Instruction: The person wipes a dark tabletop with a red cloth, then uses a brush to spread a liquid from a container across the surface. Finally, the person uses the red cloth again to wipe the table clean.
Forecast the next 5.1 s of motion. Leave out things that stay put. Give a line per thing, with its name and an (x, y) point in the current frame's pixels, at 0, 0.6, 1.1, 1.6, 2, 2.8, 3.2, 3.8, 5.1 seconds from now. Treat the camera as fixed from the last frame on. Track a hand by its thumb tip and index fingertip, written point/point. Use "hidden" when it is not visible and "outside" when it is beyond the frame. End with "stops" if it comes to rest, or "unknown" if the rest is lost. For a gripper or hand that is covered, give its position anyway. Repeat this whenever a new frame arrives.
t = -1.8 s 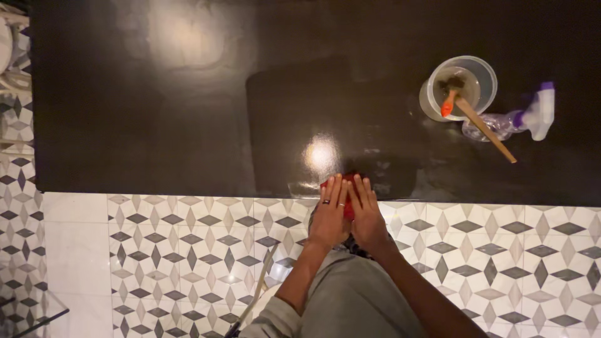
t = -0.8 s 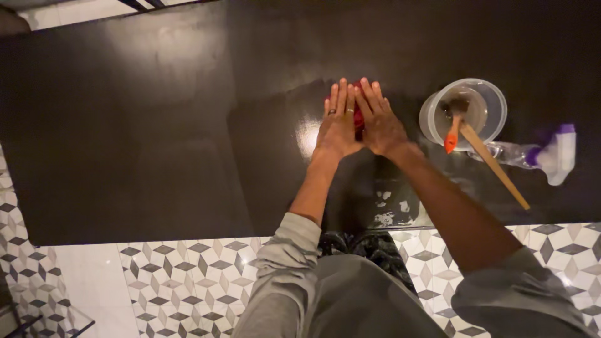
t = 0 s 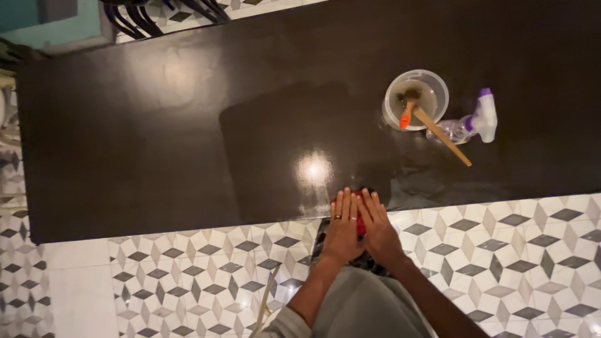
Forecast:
red cloth: (358, 215) (348, 118) (351, 100) (390, 154) (386, 187) (335, 201) (348, 177) (363, 162) (367, 164)
clear round plastic container: (416, 100) (416, 100) (416, 100) (416, 100) (416, 100) (416, 100) (416, 100) (416, 100) (332, 111)
long wooden-handled brush: (439, 133) (439, 133) (439, 133) (439, 133) (439, 133) (439, 133) (439, 133) (439, 133) (361, 126)
small orange-handled brush: (408, 112) (408, 112) (408, 112) (408, 112) (408, 112) (408, 112) (408, 112) (408, 112) (329, 123)
left hand: (368, 239)/(351, 195) (355, 139)/(340, 97) (356, 126)/(343, 82) (391, 178)/(384, 134) (381, 216)/(392, 170) (337, 208)/(324, 183) (346, 177)/(334, 164) (350, 171)/(339, 153) (321, 164)/(316, 153)
right hand: (362, 230)/(360, 196) (355, 131)/(347, 98) (357, 116)/(350, 83) (393, 171)/(392, 139) (373, 211)/(392, 175) (343, 207)/(328, 182) (348, 170)/(358, 154) (410, 113)/(397, 119) (349, 131)/(343, 134)

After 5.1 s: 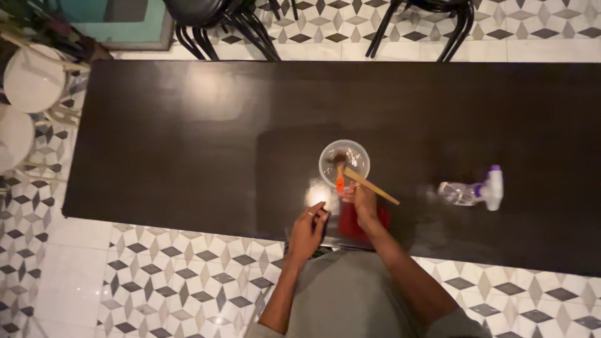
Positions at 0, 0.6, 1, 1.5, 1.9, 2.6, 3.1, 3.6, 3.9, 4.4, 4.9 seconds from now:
clear round plastic container: (345, 165) (315, 173) (317, 173) (307, 181) stops
long wooden-handled brush: (369, 185) (315, 192) (270, 182) (235, 188) (232, 202) (193, 192) (182, 193) (126, 198) (130, 201) (197, 196) (191, 186)
small orange-handled brush: (340, 176) (306, 181) (308, 172) (298, 191) stops
left hand: (324, 215)/(322, 203) (336, 209)/(339, 201) (304, 192)/(300, 188) (263, 196)/(268, 188) (263, 213)/(265, 200) (228, 199)/(229, 187) (214, 201)/(216, 190) (175, 203)/(174, 191) (181, 201)/(179, 188) (241, 203)/(242, 190) (229, 190)/(232, 179)
right hand: (357, 185)/(351, 186) (325, 207)/(326, 199) (334, 198)/(328, 199) (324, 197)/(310, 206) (323, 197)/(309, 205) (305, 220)/(302, 218) (298, 225)/(296, 221) (279, 226)/(278, 221) (275, 232)/(272, 224) (263, 235)/(262, 225) (262, 237)/(259, 228)

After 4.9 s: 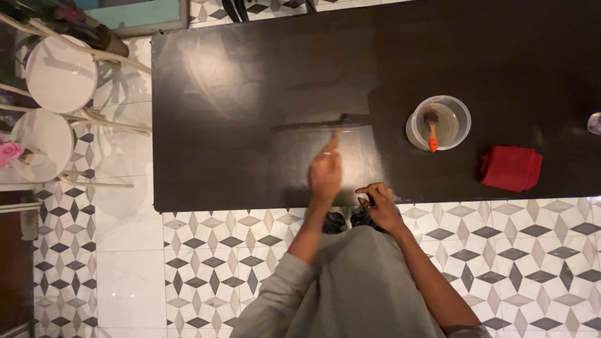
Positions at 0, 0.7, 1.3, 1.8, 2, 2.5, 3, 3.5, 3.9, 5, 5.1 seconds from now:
long wooden-handled brush: (334, 142) (350, 143) (274, 151) (272, 163) (277, 184) (279, 240) (284, 235) (290, 230) (287, 227) (287, 205) (287, 203)
left hand: (335, 152)/(333, 140) (357, 156)/(353, 143) (276, 158)/(274, 145) (278, 173)/(274, 157) (280, 199)/(277, 183) (281, 260)/(278, 245) (288, 247)/(286, 233) (290, 243)/(287, 237) (292, 241)/(288, 233) (292, 218)/(289, 209) (291, 217)/(288, 208)
right hand: (362, 201)/(358, 192) (362, 199)/(359, 190) (362, 197)/(359, 189) (362, 196)/(360, 191) (363, 196)/(361, 191) (364, 195)/(362, 190) (364, 195)/(362, 191) (364, 195)/(363, 190) (348, 201)/(345, 184) (345, 198)/(342, 179) (344, 199)/(341, 179)

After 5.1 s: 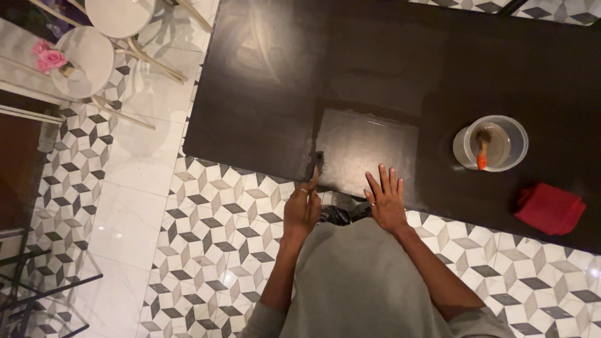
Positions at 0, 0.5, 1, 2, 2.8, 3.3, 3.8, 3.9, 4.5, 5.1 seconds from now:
long wooden-handled brush: (314, 179) (312, 169) (313, 157) (328, 137) (393, 142) (334, 140) (401, 152) (407, 148) (471, 150) (406, 151)
left hand: (314, 194)/(313, 185) (313, 185)/(312, 175) (315, 170)/(314, 156) (327, 146)/(327, 138) (398, 159)/(396, 144) (335, 146)/(334, 140) (402, 168)/(402, 158) (408, 163)/(410, 150) (476, 157)/(474, 148) (400, 164)/(404, 151)
right hand: (366, 194)/(368, 174) (367, 196)/(369, 174) (366, 197)/(368, 176) (363, 197)/(371, 170) (364, 201)/(370, 172) (363, 200)/(371, 170) (368, 207)/(372, 173) (369, 201)/(373, 170) (359, 193)/(369, 164) (368, 197)/(371, 170)

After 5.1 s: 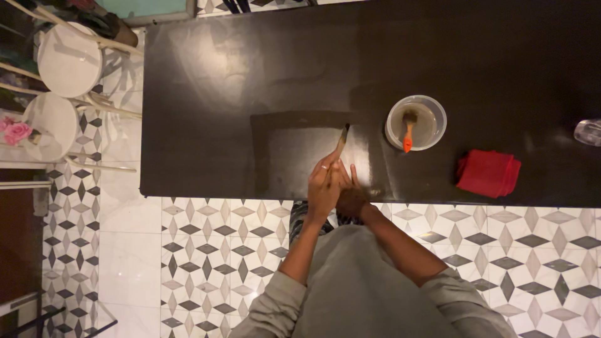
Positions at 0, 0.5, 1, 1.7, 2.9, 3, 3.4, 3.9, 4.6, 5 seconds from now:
long wooden-handled brush: (337, 152) (341, 177) (344, 184) (346, 190) (308, 216) (288, 216) (297, 215) (280, 219) (281, 202) (280, 194)
left hand: (334, 165)/(336, 152) (338, 191)/(338, 184) (343, 204)/(344, 188) (346, 211)/(346, 197) (307, 224)/(308, 217) (287, 226)/(287, 218) (306, 231)/(302, 219) (282, 227)/(280, 215) (279, 216)/(279, 208) (280, 209)/(278, 201)
right hand: (330, 197)/(328, 171) (350, 192)/(347, 183) (364, 194)/(370, 189) (368, 188)/(373, 186) (373, 178)/(373, 186) (372, 179)/(372, 185) (371, 180)/(371, 185) (371, 180)/(372, 185) (369, 181)/(376, 181) (371, 181)/(377, 182)

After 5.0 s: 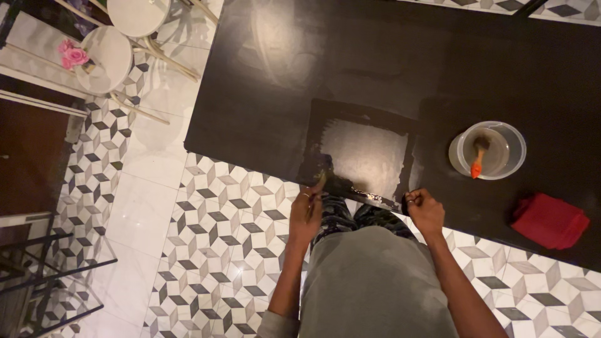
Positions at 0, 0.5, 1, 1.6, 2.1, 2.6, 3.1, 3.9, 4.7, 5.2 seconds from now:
long wooden-handled brush: (319, 183) (316, 174) (322, 164) (326, 146) (328, 142) (365, 143) (327, 142) (397, 159) (391, 177) (385, 179)
left hand: (316, 198)/(316, 189) (319, 191)/(317, 177) (318, 179)/(318, 169) (323, 162)/(323, 146) (330, 152)/(329, 142) (366, 155)/(366, 142) (330, 154)/(327, 140) (394, 181)/(396, 166) (390, 202)/(391, 185) (382, 203)/(383, 191)
right hand: (407, 195)/(413, 197) (410, 191)/(413, 199) (410, 181)/(409, 199) stops

